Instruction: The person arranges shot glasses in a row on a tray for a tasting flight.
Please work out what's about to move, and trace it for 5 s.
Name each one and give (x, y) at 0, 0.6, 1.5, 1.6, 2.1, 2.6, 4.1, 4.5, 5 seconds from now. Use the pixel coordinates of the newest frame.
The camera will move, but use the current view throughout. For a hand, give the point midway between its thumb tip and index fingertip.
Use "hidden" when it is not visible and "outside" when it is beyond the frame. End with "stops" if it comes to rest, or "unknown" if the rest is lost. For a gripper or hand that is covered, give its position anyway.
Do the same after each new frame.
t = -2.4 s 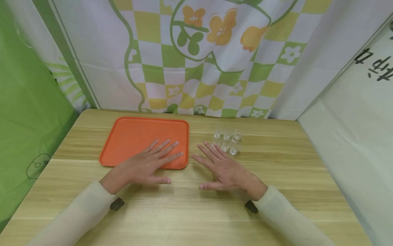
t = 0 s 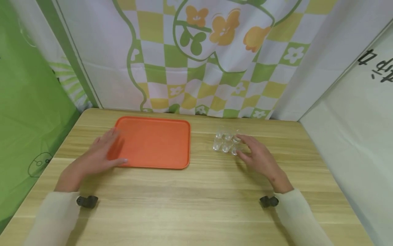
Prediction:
clear shot glass: (236, 148) (236, 148) (236, 149) (236, 149) (239, 148) (236, 145) (186, 146) (170, 144) (155, 141)
left hand: (127, 144) (121, 148) (123, 149) (123, 149) (123, 149) stops
right hand: (239, 144) (240, 144) (240, 145) (240, 145) (241, 145) (239, 142) (187, 141) (171, 140) (155, 136)

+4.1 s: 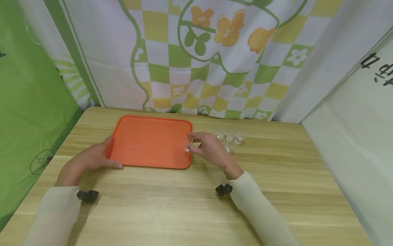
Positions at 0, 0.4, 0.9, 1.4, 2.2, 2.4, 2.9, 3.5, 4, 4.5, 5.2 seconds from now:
clear shot glass: (188, 146) (172, 143) (157, 141) (142, 139) (129, 137) (129, 137) (128, 134) stops
right hand: (189, 141) (173, 140) (157, 135) (143, 134) (129, 132) (130, 131) (128, 129) (128, 129) (135, 126) (143, 131) (162, 136)

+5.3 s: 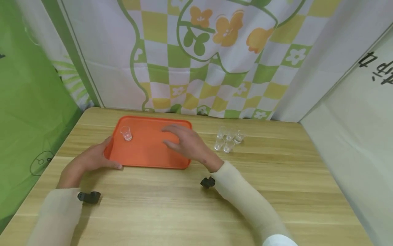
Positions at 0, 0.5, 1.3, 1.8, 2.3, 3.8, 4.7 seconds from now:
right hand: (166, 137) (187, 137) (226, 130) (240, 128) (244, 132) (244, 135) (245, 129)

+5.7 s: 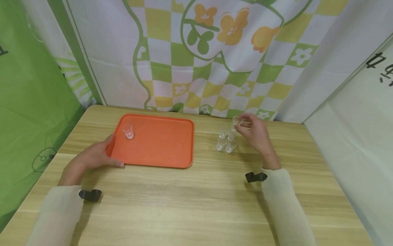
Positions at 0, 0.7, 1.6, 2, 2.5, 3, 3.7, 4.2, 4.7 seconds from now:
clear shot glass: (236, 124) (214, 124) (188, 132) (175, 134) (164, 135) (151, 135) (142, 134) stops
right hand: (239, 122) (216, 122) (190, 129) (177, 130) (166, 132) (154, 133) (144, 130) (141, 129) (141, 129)

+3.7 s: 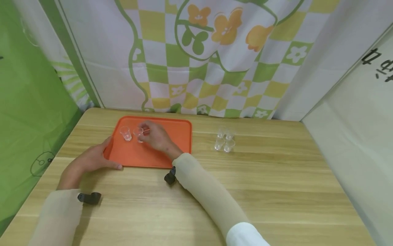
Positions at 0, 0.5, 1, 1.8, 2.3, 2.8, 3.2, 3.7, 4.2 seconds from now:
right hand: (142, 132) (139, 130) (138, 131) (138, 131) (141, 129) (146, 128) (152, 128) (163, 129) (180, 132)

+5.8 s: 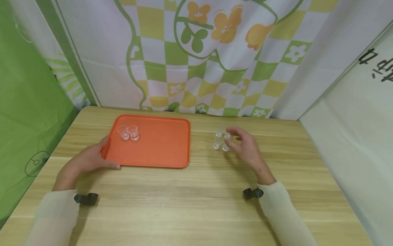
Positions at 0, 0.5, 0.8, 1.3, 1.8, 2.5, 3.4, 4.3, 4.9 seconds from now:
clear shot glass: (227, 146) (227, 146) (227, 146) (228, 144) (228, 144) (228, 144) (232, 141) (229, 133) (218, 133)
right hand: (228, 135) (231, 139) (231, 140) (231, 142) (231, 143) (231, 144) (235, 140) (233, 132) (221, 132)

